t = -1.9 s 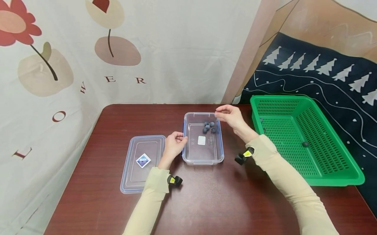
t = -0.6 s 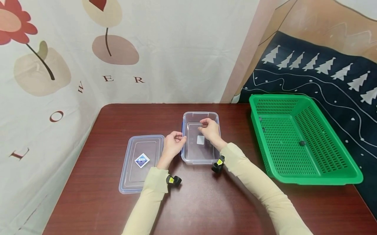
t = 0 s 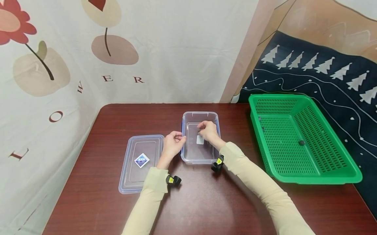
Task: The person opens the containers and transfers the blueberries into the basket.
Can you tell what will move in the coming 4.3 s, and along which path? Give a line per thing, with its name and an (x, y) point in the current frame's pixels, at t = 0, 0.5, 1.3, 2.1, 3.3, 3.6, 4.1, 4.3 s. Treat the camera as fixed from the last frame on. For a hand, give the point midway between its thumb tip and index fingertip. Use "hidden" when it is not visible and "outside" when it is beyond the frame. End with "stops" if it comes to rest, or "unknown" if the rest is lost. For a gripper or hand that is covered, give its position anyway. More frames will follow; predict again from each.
blueberry: (199, 133) (198, 134) (207, 116) (259, 105) (266, 133) stops
right hand: (194, 131) (193, 136) (202, 115) (253, 104) (282, 117) (276, 112) (248, 103) (235, 103)

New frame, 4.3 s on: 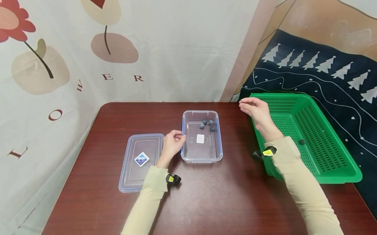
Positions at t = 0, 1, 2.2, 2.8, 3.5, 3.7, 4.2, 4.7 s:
blueberry: (202, 126) (202, 126) hidden (200, 130) (199, 133) (198, 133) (199, 122) (216, 109)
right hand: (235, 102) (196, 119) (195, 125) (194, 129) (192, 134) (192, 134) (194, 122) (212, 108)

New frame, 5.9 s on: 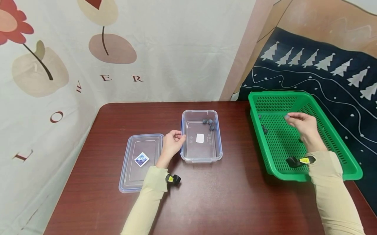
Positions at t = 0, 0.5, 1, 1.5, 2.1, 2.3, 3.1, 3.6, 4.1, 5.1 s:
blueberry: (287, 117) (269, 129) stops
blueberry: (204, 121) (204, 121) (204, 121) (204, 121) (204, 121) hidden hidden hidden hidden (198, 127)
right hand: (281, 115) (281, 113) (253, 104) (217, 104) (199, 115) (197, 116) (194, 119) (193, 122) (196, 121) (192, 126)

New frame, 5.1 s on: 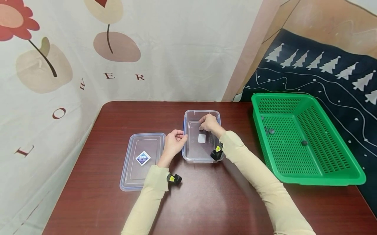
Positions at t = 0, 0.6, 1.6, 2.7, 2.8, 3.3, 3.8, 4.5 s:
blueberry: (200, 127) (201, 128) (215, 104) (290, 119) (291, 120) (294, 123) (272, 136) (272, 136)
right hand: (194, 126) (195, 127) (210, 105) (285, 115) (287, 117) (290, 118) (286, 112) (238, 107)

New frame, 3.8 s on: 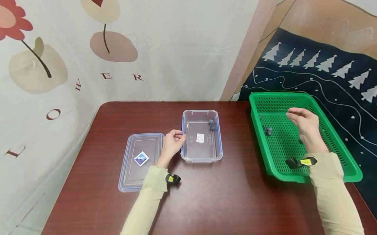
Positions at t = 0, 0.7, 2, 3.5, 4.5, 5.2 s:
blueberry: (211, 127) (211, 127) hidden hidden (198, 133) (197, 136)
right hand: (283, 111) (236, 106) (201, 124) (200, 127) (193, 134) (191, 136)

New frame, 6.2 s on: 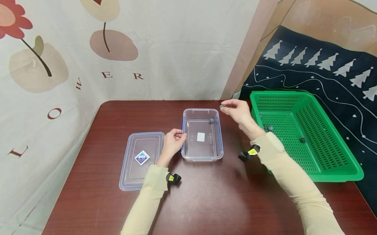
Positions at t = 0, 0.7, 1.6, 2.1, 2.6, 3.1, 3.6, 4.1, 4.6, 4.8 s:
blueberry: (222, 106) (270, 103) (299, 130) stops
right hand: (217, 106) (262, 102) (283, 115) (272, 106) (243, 100) (220, 100) (204, 110) (201, 116) stops

